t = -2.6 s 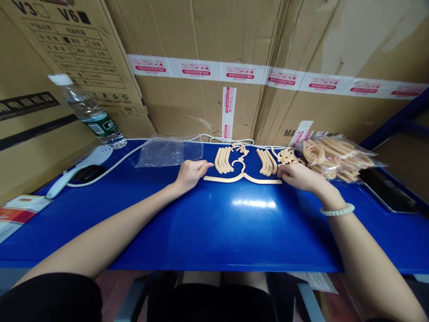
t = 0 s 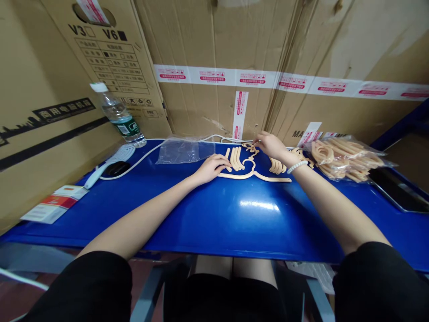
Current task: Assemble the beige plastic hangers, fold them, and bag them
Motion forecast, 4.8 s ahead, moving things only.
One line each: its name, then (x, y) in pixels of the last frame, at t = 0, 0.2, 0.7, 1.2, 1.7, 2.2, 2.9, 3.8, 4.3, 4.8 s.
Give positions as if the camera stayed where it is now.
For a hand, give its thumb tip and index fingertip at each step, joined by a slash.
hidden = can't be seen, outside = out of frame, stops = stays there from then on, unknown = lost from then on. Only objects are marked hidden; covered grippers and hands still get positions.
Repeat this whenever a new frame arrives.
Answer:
beige plastic hanger arm: (226, 158) (226, 159) (225, 155) (250, 165) (231, 174) (230, 180) (231, 181) (232, 175) (236, 171) (236, 171)
beige plastic hanger hook: (253, 147) (255, 147) (266, 156) (265, 161) (270, 165) (263, 170) (264, 171) (267, 171) (259, 171) (258, 169)
left hand: (226, 166)/(231, 168) (226, 166)/(231, 168) (229, 163)/(232, 167) (250, 184)/(251, 185) (249, 185)/(242, 183) (249, 188)/(243, 191) (250, 191)/(244, 193) (254, 188)/(243, 181) stops
right hand: (256, 144)/(253, 144) (261, 139)/(258, 140) (275, 149)/(273, 151) (265, 171)/(267, 169) (260, 178)/(260, 178) (257, 183)/(255, 185) (254, 183)/(257, 187) (253, 182)/(258, 186) (265, 171)/(260, 172) (272, 170)/(267, 173)

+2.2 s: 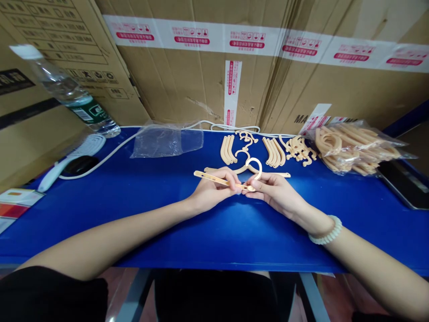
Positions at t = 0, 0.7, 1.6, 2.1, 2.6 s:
beige plastic hanger arm: (217, 180) (219, 181) (220, 173) (225, 168) (225, 168)
left hand: (241, 188)/(233, 193) (242, 192)/(234, 195) (247, 188)/(235, 179) stops
right hand: (250, 183)/(249, 184) (247, 184)/(250, 186) (245, 183)/(252, 186) (261, 168)/(255, 168) (270, 164)/(264, 166)

